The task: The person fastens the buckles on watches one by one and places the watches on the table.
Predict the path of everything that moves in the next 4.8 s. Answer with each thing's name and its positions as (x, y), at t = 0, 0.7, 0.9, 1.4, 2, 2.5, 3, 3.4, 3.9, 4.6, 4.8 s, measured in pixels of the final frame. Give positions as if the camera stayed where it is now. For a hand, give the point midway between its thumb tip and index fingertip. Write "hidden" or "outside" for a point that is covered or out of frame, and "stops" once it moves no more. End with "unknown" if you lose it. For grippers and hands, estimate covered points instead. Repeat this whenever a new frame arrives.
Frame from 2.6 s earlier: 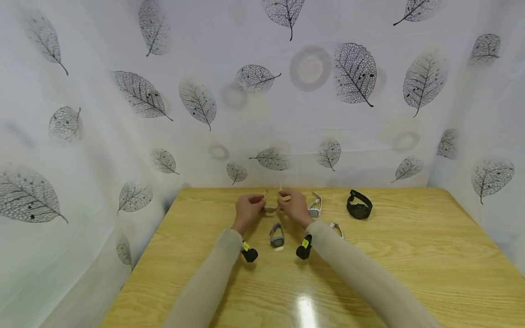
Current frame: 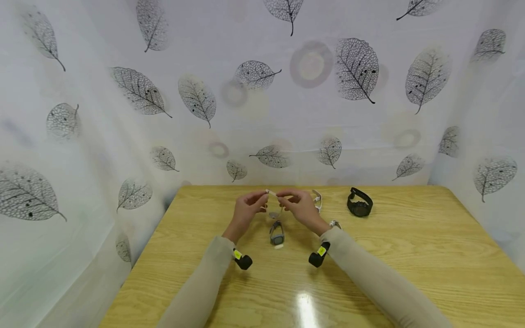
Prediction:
left hand: (267, 195) (270, 197) (270, 196) (270, 190) (268, 195) (271, 197) (269, 198) (271, 198) (275, 195) stops

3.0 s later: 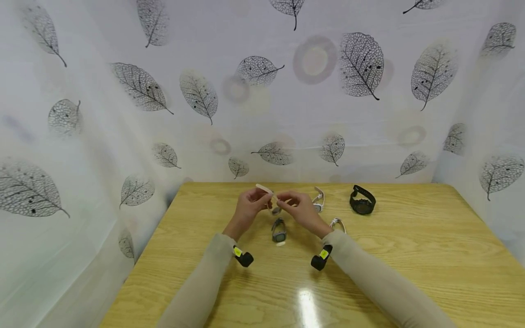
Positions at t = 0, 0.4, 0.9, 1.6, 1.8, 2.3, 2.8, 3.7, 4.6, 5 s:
right hand: (276, 200) (276, 200) (279, 186) (276, 188) (277, 186) stops

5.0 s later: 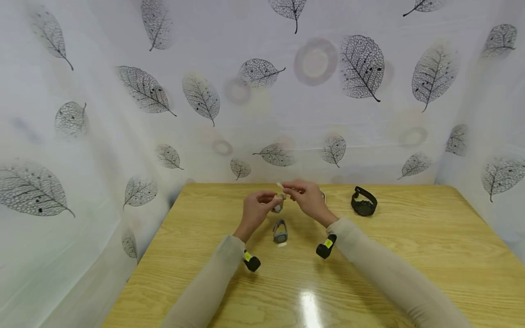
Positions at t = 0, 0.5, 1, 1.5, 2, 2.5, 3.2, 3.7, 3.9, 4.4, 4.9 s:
right hand: (282, 187) (283, 193) stops

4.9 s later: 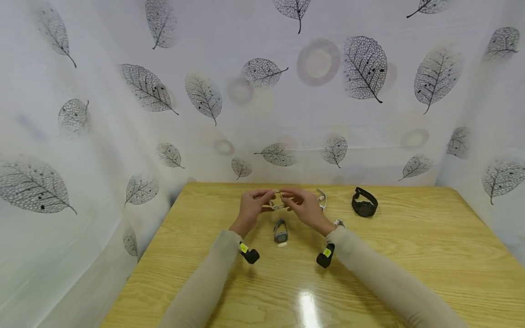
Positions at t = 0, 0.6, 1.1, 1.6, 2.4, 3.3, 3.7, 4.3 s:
left hand: (274, 191) (272, 193) (273, 200) (272, 198) (268, 198) (266, 199) (266, 199) (267, 190)
right hand: (281, 195) (283, 192) (283, 196) (280, 195) (274, 194) (273, 196) (273, 196) (283, 184)

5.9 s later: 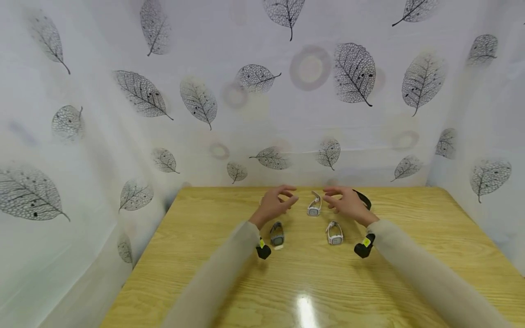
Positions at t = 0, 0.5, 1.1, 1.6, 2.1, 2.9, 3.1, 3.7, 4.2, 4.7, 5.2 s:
left hand: (297, 194) (306, 193) (310, 198) (311, 201) (311, 203) (309, 201) (309, 200) (309, 194) (306, 195) (304, 198) (301, 194)
right hand: (324, 194) (321, 196) (317, 198) (317, 199) (316, 201) (318, 198) (318, 198) (320, 186) (317, 185) (315, 188) (313, 193)

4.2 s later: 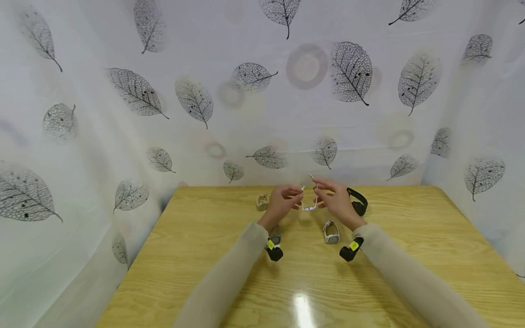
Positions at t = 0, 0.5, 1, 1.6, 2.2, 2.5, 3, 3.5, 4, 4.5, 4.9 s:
white strap watch: (309, 203) (309, 208) (305, 210) (305, 211) (305, 214) (304, 214) (302, 215) stops
left hand: (303, 194) (301, 197) (298, 193) (298, 193) (300, 197) (299, 196) (300, 200) (298, 199) (299, 201) stops
right hand: (314, 184) (312, 187) (309, 192) (309, 196) (307, 200) (306, 200) (303, 201) (304, 204) (301, 205) (302, 208) (300, 209)

